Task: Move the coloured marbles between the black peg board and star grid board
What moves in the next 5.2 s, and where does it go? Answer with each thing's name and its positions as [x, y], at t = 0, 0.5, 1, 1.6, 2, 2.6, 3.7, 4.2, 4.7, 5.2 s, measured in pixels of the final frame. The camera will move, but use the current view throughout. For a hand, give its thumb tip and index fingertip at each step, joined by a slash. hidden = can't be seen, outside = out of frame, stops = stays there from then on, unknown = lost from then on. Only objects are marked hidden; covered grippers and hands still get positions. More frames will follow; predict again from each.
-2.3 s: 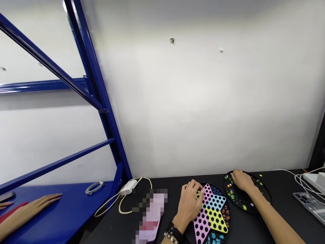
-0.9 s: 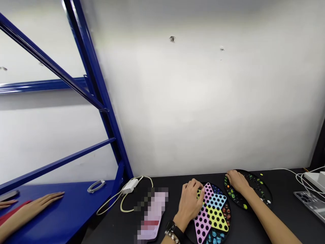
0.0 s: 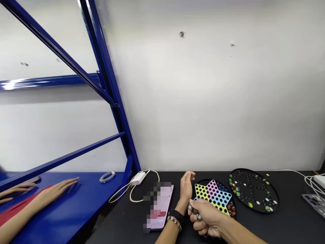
handful of white marbles: [196, 212] [195, 211] hidden hidden hidden [202, 223] stops
left hand: [190, 170]/[195, 176] [190, 171]/[195, 176] [192, 171]/[196, 177] [191, 170]/[196, 176] [193, 171]/[197, 176] [202, 175]/[201, 181] stops

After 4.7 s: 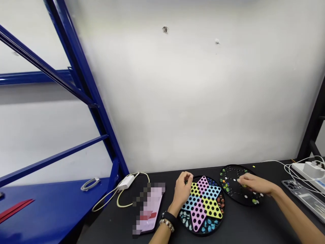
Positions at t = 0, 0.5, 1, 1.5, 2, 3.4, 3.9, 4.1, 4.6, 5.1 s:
round board with coloured star grid: [201, 199] [201, 199] [201, 199] [201, 199] [201, 199] [201, 199] [203, 210] stops
handful of yellow marbles: [243, 183] [242, 180] [241, 177] [229, 180] [234, 182] hidden [236, 178] [230, 180] [220, 183] [210, 186]
left hand: [192, 174]/[192, 180] [193, 174]/[192, 180] [192, 174]/[192, 180] [192, 174]/[193, 180] [192, 174]/[193, 180] [192, 180]/[193, 183] [196, 180]/[197, 187] [194, 177]/[197, 185] unknown
right hand: [237, 180]/[246, 186] [246, 185]/[256, 192] [239, 175]/[244, 181] [225, 178]/[228, 186] [230, 183]/[232, 187] [229, 195]/[231, 197] [232, 169]/[233, 177] [225, 167]/[226, 178] [193, 179]/[196, 185] [201, 190]/[196, 189]

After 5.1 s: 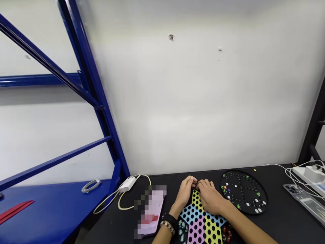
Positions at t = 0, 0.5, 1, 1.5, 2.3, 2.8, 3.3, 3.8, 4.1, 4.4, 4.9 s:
handful of yellow marbles: [213, 189] [203, 191] stops
right hand: [203, 192]/[198, 192] [245, 213]/[245, 207] [230, 188]/[229, 184] [229, 180]/[227, 172] [219, 174]/[221, 171] [225, 164]/[225, 171] [237, 167]/[239, 175] [221, 188]/[222, 190] [220, 188]/[220, 188] [218, 187]/[216, 184] [218, 187]/[216, 187]

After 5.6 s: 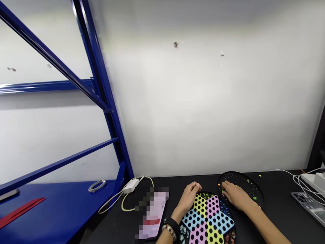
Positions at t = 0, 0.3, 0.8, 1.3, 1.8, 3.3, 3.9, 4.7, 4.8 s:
handful of green marbles: hidden [227, 187] [247, 178] hidden hidden [240, 174] [220, 186] [190, 205] [190, 205]
left hand: [199, 184]/[200, 192] [199, 183]/[201, 191] [199, 183]/[200, 191] [200, 182]/[201, 190] [199, 182]/[201, 191] [194, 178]/[196, 186] [167, 175]/[174, 177] [173, 175]/[179, 178] [172, 174]/[179, 178]
right hand: [225, 191]/[223, 191] [226, 185]/[227, 189] [243, 170]/[242, 175] [233, 184]/[238, 191] unknown

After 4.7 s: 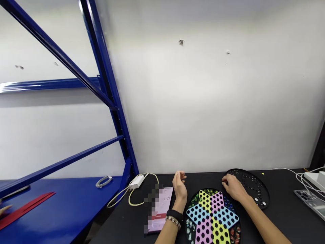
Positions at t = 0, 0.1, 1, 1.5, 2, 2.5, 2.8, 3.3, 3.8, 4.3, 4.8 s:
black round peg board with printed back: [247, 189] [247, 189] [247, 189] [247, 189] [247, 190] [243, 181] [220, 212] [214, 216] [215, 213] [217, 209] [218, 210]
left hand: [178, 171]/[184, 174] [178, 171]/[184, 175] [199, 183]/[197, 191] [197, 177]/[196, 188] [196, 190]/[196, 194] [195, 180]/[196, 192] [190, 173]/[196, 186] [202, 192]/[202, 190] [199, 186]/[200, 188] stops
right hand: [225, 183]/[223, 184] [225, 181]/[223, 183] [221, 178]/[219, 180] [198, 200]/[198, 209] [232, 199]/[227, 191] [247, 182]/[246, 183] [233, 174]/[231, 181] [223, 186]/[222, 190] [222, 181]/[225, 189] [229, 174]/[231, 185] [227, 175]/[230, 188]

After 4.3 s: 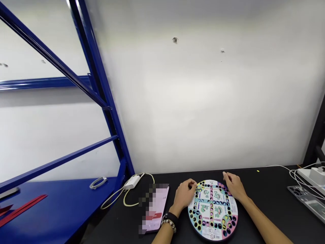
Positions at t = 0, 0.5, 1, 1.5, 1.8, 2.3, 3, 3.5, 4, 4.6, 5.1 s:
black round peg board with printed back: [213, 208] [213, 208] [213, 208] [213, 207] [223, 219] [227, 221] [250, 178] [252, 192] stops
left hand: [195, 184]/[197, 187] [195, 183]/[197, 187] [195, 183]/[195, 191] [197, 182]/[196, 186] [205, 186]/[203, 191] [200, 181]/[198, 190] [196, 181]/[196, 187] stops
right hand: [224, 172]/[227, 184] [223, 174]/[226, 186] [223, 174]/[225, 188] [221, 176]/[224, 187] [218, 181]/[221, 185] [222, 198]/[228, 191] [233, 174]/[238, 176] [224, 183]/[230, 189] [219, 187]/[219, 188] [220, 185]/[220, 190] [220, 184]/[225, 196]

